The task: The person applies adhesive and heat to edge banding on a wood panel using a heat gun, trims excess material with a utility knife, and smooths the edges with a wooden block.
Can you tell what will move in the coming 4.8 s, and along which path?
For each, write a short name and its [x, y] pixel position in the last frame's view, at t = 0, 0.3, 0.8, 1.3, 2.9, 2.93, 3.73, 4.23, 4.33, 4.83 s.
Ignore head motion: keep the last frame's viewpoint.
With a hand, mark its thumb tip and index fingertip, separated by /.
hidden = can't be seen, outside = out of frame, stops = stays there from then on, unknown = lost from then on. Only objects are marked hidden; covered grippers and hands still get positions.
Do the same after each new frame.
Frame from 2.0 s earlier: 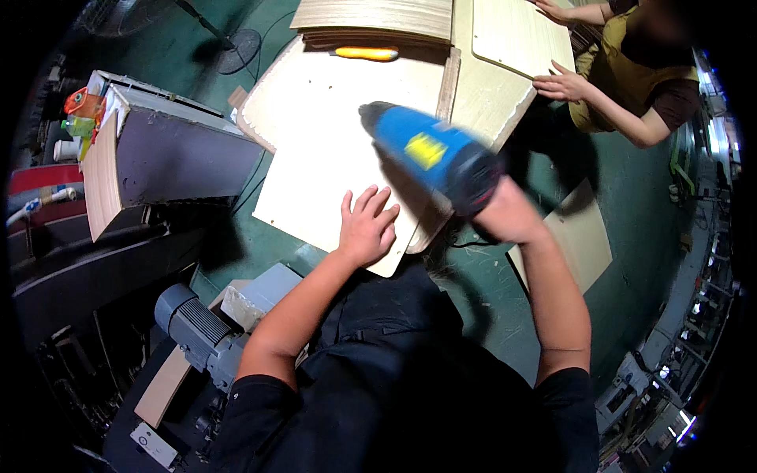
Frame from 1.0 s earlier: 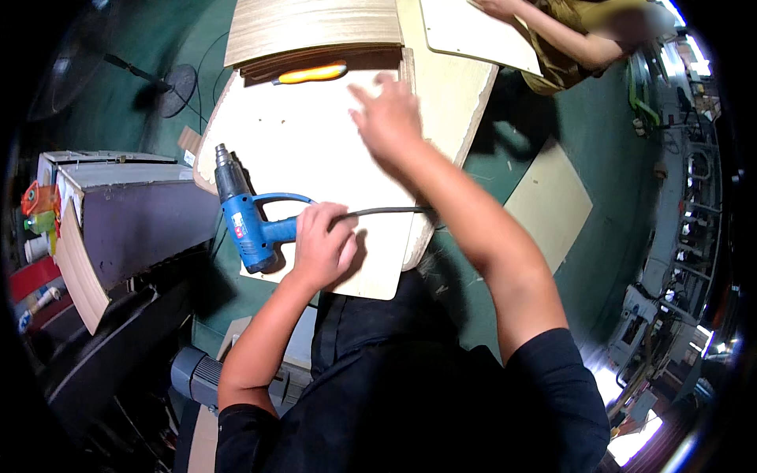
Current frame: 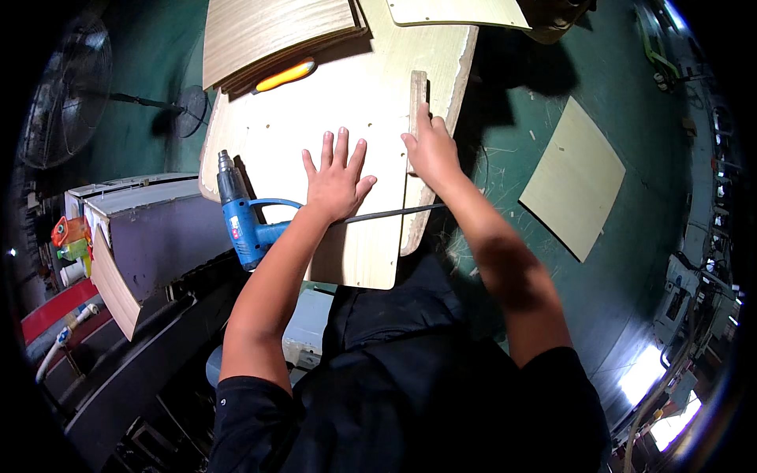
blue heat gun: [241, 221] [241, 221] [241, 221] [241, 221] [494, 231] [506, 220] [513, 223] [480, 167] [482, 172] [454, 151]
long wooden block: [418, 121] [414, 156] [420, 141] [386, 80] [363, 81] stops
pale wood panel with drilled holes: [325, 199] [324, 199] [324, 199] [323, 207] [326, 202] [327, 203] [315, 211] stops
left hand: [372, 177]/[360, 141] [372, 176]/[360, 140] [377, 175]/[366, 140] [376, 176]/[365, 140] [343, 277]/[345, 260] [352, 279]/[354, 258] [363, 284]/[347, 239] [376, 263]/[352, 223] [377, 264]/[353, 224] [378, 264]/[359, 226]
right hand: [405, 139]/[427, 107] [403, 182]/[421, 152] [411, 164]/[426, 137] [394, 97]/[392, 75] [487, 267]/[488, 243] [497, 258]/[497, 239] [527, 244]/[521, 236] [503, 185]/[498, 188] [510, 185]/[500, 181] [493, 160]/[492, 160]

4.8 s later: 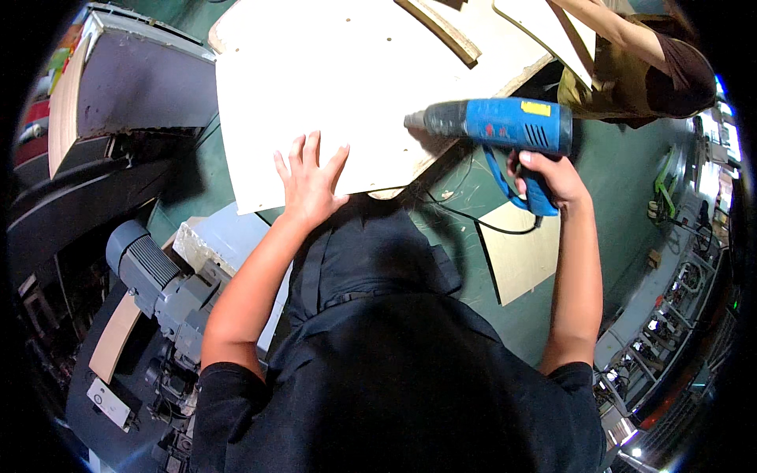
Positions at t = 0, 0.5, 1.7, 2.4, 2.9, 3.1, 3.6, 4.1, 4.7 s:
blue heat gun: [499, 124] [499, 117] [471, 79] [262, 111] stops
long wooden block: [438, 30] [438, 30] [438, 30] [438, 30] [434, 25] [418, 40] [402, 54] [414, 99] [416, 108]
pale wood panel with drilled holes: [317, 112] [317, 112] [307, 108] [319, 96] [321, 100] [323, 100] [322, 101] [321, 108] [318, 108]
left hand: [342, 197]/[347, 147] [342, 197]/[347, 149] [353, 188]/[352, 142] [347, 140]/[349, 122] [384, 116]/[376, 73] [383, 147]/[374, 77] [382, 150]/[366, 79] [384, 149]/[367, 79] unknown
right hand: [521, 157]/[515, 158] [515, 154]/[516, 150] [498, 127]/[496, 123] [295, 157]/[295, 122] [449, 32]/[454, 28] [417, 45]/[427, 45] [402, 59]/[415, 67] [415, 115]/[427, 116] [419, 123]/[428, 123]

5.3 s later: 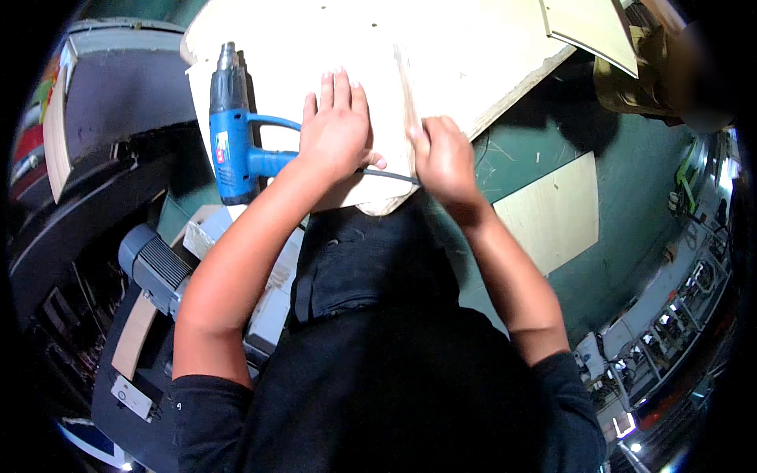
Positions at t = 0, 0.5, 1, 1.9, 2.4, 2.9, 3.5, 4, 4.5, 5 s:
blue heat gun: [232, 134] [232, 134] [232, 134] [232, 134] [232, 134] [232, 134] [232, 134] [235, 135] [248, 129] [248, 125]
long wooden block: [409, 106] [402, 37] [405, 35] [439, 27] stops
pale wood panel with drilled holes: [302, 112] [301, 107] [300, 107] [305, 115] [303, 116] [307, 113] [305, 103] [288, 106] [301, 105] [300, 92]
left hand: [376, 159]/[352, 81] [375, 171]/[356, 87] [378, 164]/[355, 82] [386, 162]/[377, 106] [382, 163]/[375, 117] [379, 160]/[374, 110] [383, 150]/[376, 104] [210, 222]/[222, 217] [253, 210]/[250, 202] [255, 205]/[248, 197]
right hand: [413, 129]/[423, 133] [402, 53]/[412, 58] [410, 63]/[428, 54] [335, 29]/[324, 11] [310, 38]/[297, 20] [331, 23]/outside [372, 21]/[379, 1] [279, 175]/[270, 140] [285, 168]/[274, 131] [289, 154]/[282, 134]

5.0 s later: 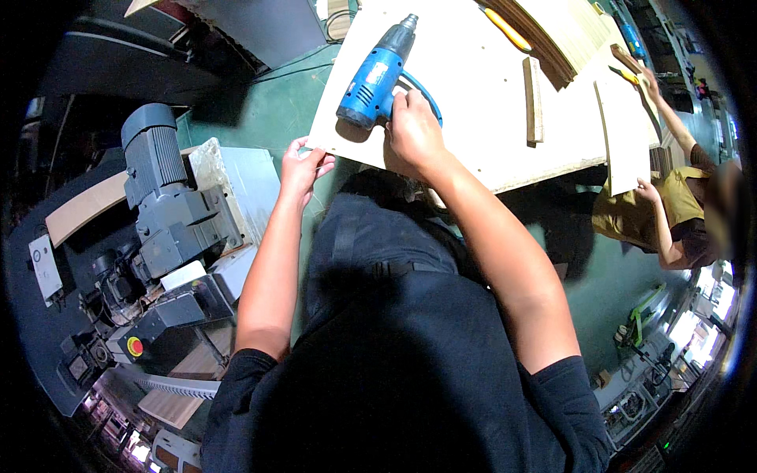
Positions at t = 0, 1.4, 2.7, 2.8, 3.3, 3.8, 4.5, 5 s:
blue heat gun: [378, 78] [584, 241] [545, 191] [545, 191] [531, 206] [506, 230] [558, 195] [520, 203]
pale wood panel with drilled holes: [408, 89] [403, 95] [410, 105] stops
left hand: [322, 145]/[313, 138] [322, 134]/[337, 134] [352, 163]/[359, 174] [352, 162]/[359, 173] [353, 162]/[358, 173] [340, 157]/[351, 175] [299, 185]/[309, 199] [303, 188]/[310, 200]
right hand: [396, 120]/[401, 102] [561, 265]/[557, 259] [536, 213]/[528, 216] [535, 213]/[527, 216] [521, 230]/[513, 233] [499, 257]/[492, 260] [543, 215]/[538, 218] [509, 249]/[509, 234]

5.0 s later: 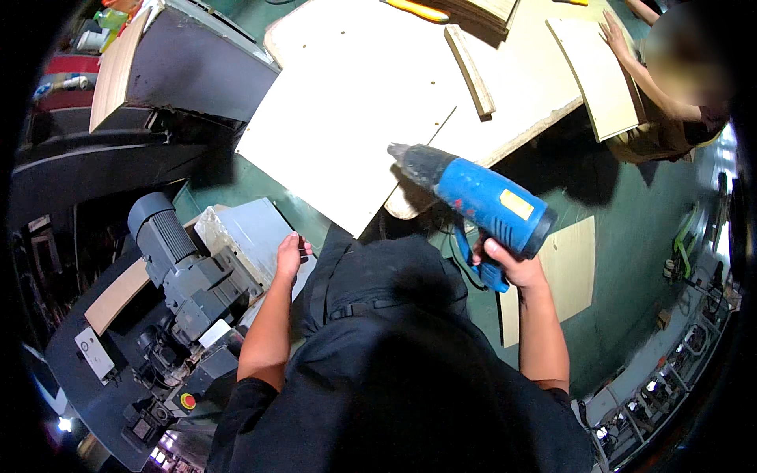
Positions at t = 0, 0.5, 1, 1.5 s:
blue heat gun: [475, 194] [302, 153] [304, 180] [308, 152]
pale wood panel with drilled holes: [345, 134] [345, 134] [356, 120] [360, 134]
left hand: [293, 232]/[303, 240] [242, 215]/[253, 219] [332, 116]/[325, 102] [393, 111]/[413, 101]
right hand: [479, 245]/[480, 226] [332, 181]/[331, 163] [310, 196]/[310, 181] [339, 164]/[341, 159]

